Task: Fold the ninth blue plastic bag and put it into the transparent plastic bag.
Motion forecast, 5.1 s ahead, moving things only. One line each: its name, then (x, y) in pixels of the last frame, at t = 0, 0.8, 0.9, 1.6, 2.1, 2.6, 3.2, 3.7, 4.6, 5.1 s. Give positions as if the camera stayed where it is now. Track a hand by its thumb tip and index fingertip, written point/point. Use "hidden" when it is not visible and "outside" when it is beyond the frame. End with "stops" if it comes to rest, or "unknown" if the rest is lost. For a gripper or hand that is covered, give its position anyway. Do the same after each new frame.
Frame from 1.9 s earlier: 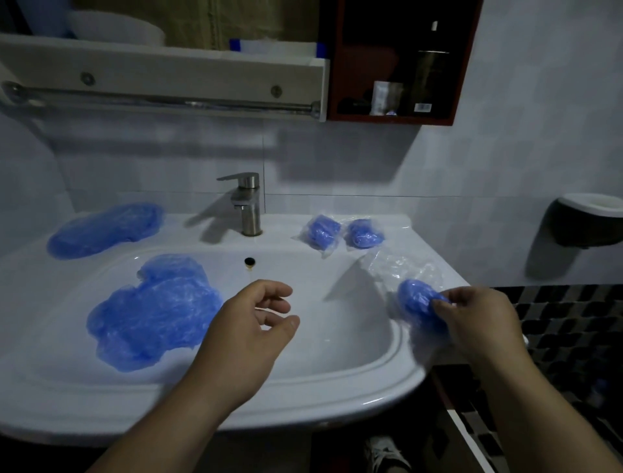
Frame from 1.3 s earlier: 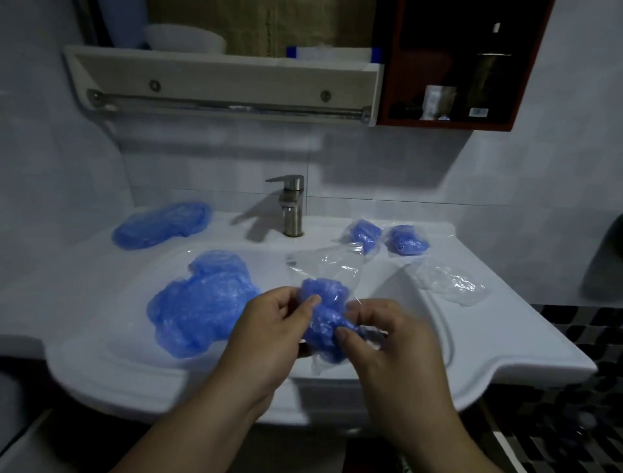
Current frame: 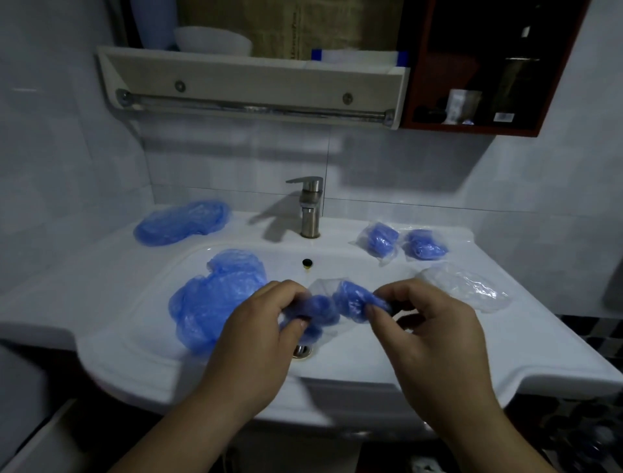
folded blue plastic bag: (356, 300) (342, 322) (345, 326) (330, 320) (321, 331) (338, 327) (339, 321) (325, 324) stops
clear plastic pouch with blue bundles: (315, 308) (317, 333) (320, 337) (313, 339) (310, 351) (321, 351) (334, 335) (315, 338) (312, 350) (309, 339)
left hand: (299, 320)/(312, 314) (344, 346)/(347, 306) (340, 344)/(348, 308) (314, 300)/(320, 306) (321, 300)/(331, 300) (334, 331)/(333, 307) (301, 286)/(308, 282) (302, 296)/(308, 299) (321, 311)/(325, 315) (293, 290)/(300, 290)
right hand: (365, 307)/(369, 307) (349, 326)/(354, 326) (349, 327)/(358, 328) (334, 344)/(332, 321) (321, 351)/(325, 341) (355, 314)/(363, 329) (358, 306)/(359, 302) (343, 309)/(354, 291) (328, 316)/(326, 316) (360, 306)/(359, 310)

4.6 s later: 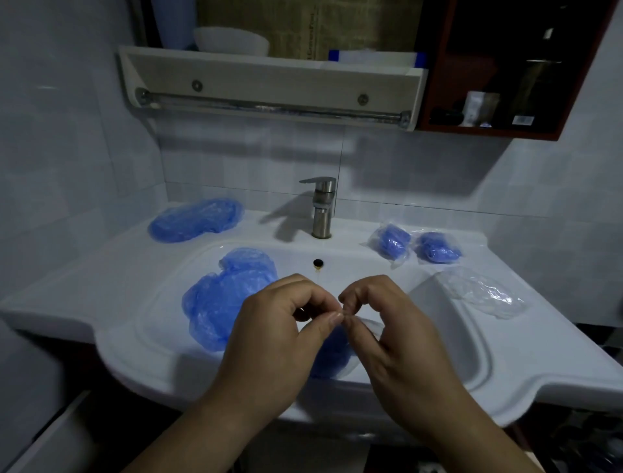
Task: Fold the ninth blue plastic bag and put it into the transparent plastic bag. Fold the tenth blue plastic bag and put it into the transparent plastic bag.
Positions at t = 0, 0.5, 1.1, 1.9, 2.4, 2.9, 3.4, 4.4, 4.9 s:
folded blue plastic bag: (342, 324) (343, 323) (337, 283) hidden hidden hidden hidden hidden hidden
clear plastic pouch with blue bundles: (333, 351) (329, 340) (337, 306) (499, 241) (478, 254) (467, 250) (484, 256) stops
blue plastic bag: (217, 305) (217, 305) (217, 305) (217, 305) (268, 304) (254, 309) (261, 289) (339, 303) (331, 331)
left hand: (338, 312)/(342, 317) (310, 291)/(318, 291) (290, 261)/(302, 262) (327, 251)/(319, 237) (268, 304)/(258, 288) (247, 325)/(234, 303) (273, 274)/(267, 258) (292, 295)/(303, 296) (302, 326)/(307, 297)
right hand: (345, 317)/(343, 318) (377, 309)/(375, 312) (363, 366)/(362, 317) (499, 264)/(507, 262) (489, 265)/(496, 272) (473, 253)/(475, 237) (350, 315)/(345, 305) (366, 296)/(359, 288) (367, 286)/(357, 298)

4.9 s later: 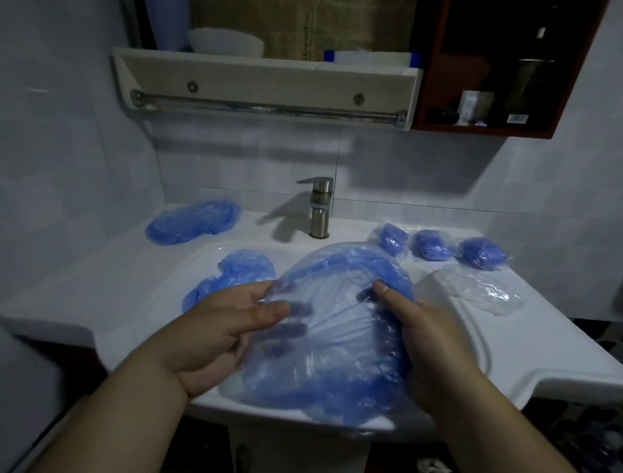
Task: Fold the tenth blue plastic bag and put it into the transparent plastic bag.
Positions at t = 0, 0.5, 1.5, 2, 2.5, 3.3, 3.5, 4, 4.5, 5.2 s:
blue plastic bag: (331, 332) (329, 336) (365, 376) (359, 392) (344, 376) (348, 383) (394, 369) (309, 389) (332, 398) (338, 388)
left hand: (303, 326)/(306, 298) (254, 260)/(282, 279) outside/(365, 356) (313, 410)/(321, 405) (305, 385)/(293, 375) (287, 335)/(283, 342) (275, 352)/(286, 351) (279, 340)/(268, 336) (334, 467)/(346, 385) (305, 386)/(297, 395)
right hand: (366, 286)/(357, 298) (388, 324)/(354, 307) (381, 347)/(376, 341) (365, 437)/(363, 390) (390, 371)/(378, 354) (394, 314)/(400, 309) (291, 380)/(279, 361) (334, 373)/(341, 384) (339, 406)/(332, 342) (368, 398)/(373, 403)

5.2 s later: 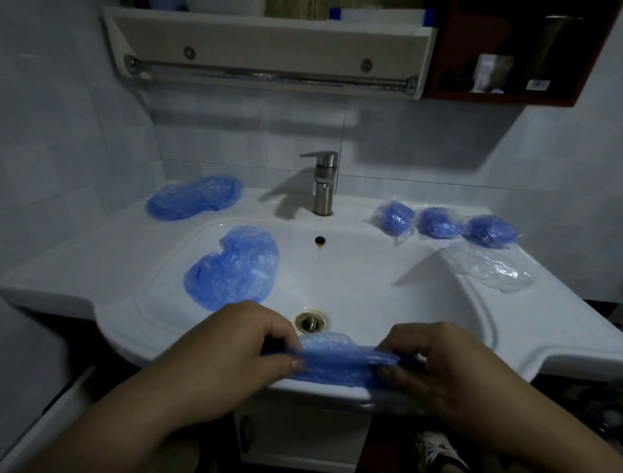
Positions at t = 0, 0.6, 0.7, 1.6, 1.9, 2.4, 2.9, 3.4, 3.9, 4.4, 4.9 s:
blue plastic bag: (341, 362) (319, 358) (389, 344) (343, 370) (339, 366) (402, 357) (298, 363) (336, 358) (325, 379) (321, 353) (331, 336)
left hand: (307, 358)/(299, 366) (293, 332)/(285, 338) (289, 331)/(286, 334) (330, 402)/(328, 355) (325, 367)/(320, 374) (307, 344)/(301, 352) (247, 312)/(260, 310) (323, 355)/(340, 364) (305, 382)/(336, 372) (329, 360)/(328, 371) (345, 362)/(335, 381)
right hand: (371, 370)/(377, 376) (345, 359)/(337, 326) (299, 405)/(295, 353) (348, 405)/(328, 337) (360, 381)/(354, 370) (320, 419)/(309, 389) (319, 419)/(295, 353) (366, 351)/(343, 327) (340, 408)/(316, 389) (322, 384)/(338, 366) (330, 376)/(341, 387)

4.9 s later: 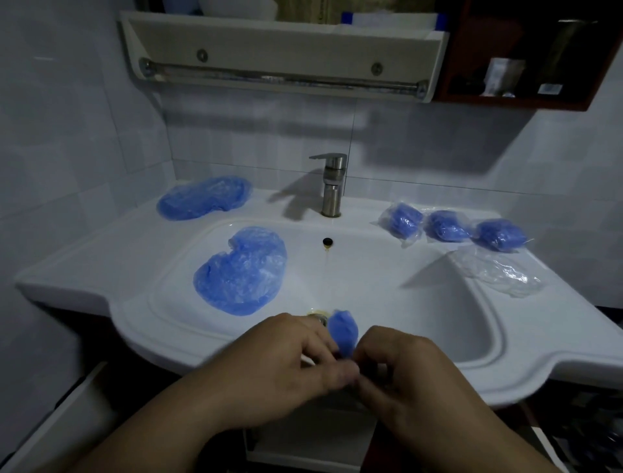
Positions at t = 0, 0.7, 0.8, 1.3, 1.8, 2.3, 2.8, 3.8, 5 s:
blue plastic bag: (342, 336) (349, 338) (348, 343) (338, 345) (330, 345) (339, 354) (336, 352) (343, 357) (343, 368)
left hand: (355, 363)/(345, 381) (355, 375)/(353, 367) (352, 401)/(356, 377) (344, 353)/(343, 349) (326, 351)/(326, 364) (337, 355)/(346, 351) (337, 353)/(344, 357) (349, 360)/(341, 357) (349, 342)/(349, 353)
right hand: (340, 377)/(351, 387) (333, 402)/(337, 370) (336, 402)/(347, 381) (350, 366)/(355, 367) (333, 392)/(317, 363) (351, 364)/(349, 369) (342, 397)/(324, 367) (339, 390)/(332, 364) (343, 355)/(344, 351)

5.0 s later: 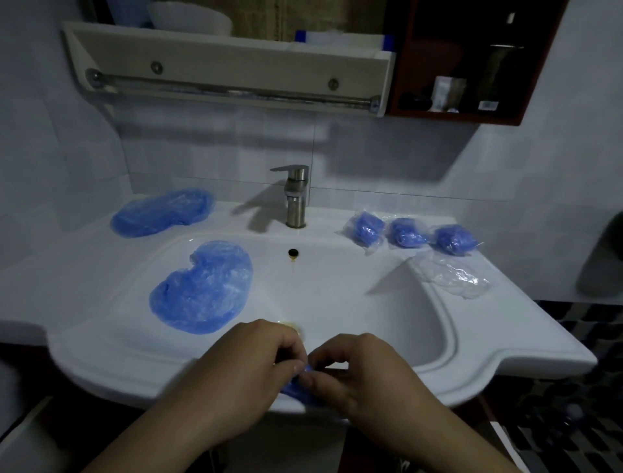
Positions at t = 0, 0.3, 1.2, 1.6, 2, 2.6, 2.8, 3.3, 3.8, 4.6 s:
blue plastic bag: (300, 383) (315, 370) (348, 307) (306, 341) (299, 370) (291, 328) (295, 323) (308, 300) (305, 302) (245, 293)
clear plastic pouch: (451, 274) (451, 274) (341, 277) (304, 277) (281, 305) (276, 316) (288, 317) (319, 297) (320, 306) (287, 296)
left hand: (306, 356)/(306, 367) (320, 345)/(324, 347) (283, 279)/(298, 299) (275, 285)/(284, 300) (270, 303)/(261, 258) (274, 307)/(269, 298) (283, 306)/(283, 299) (271, 273)/(249, 247) (301, 311)/(289, 275) (279, 293)/(249, 278)
right hand: (298, 370)/(302, 366) (309, 360)/(320, 365) (346, 315)/(351, 327) (306, 342)/(317, 342) (300, 370)/(306, 367) (287, 337)/(300, 337) (290, 337)/(300, 336) (312, 306)/(315, 318) (305, 310)/(316, 327) (323, 320)/(336, 302)

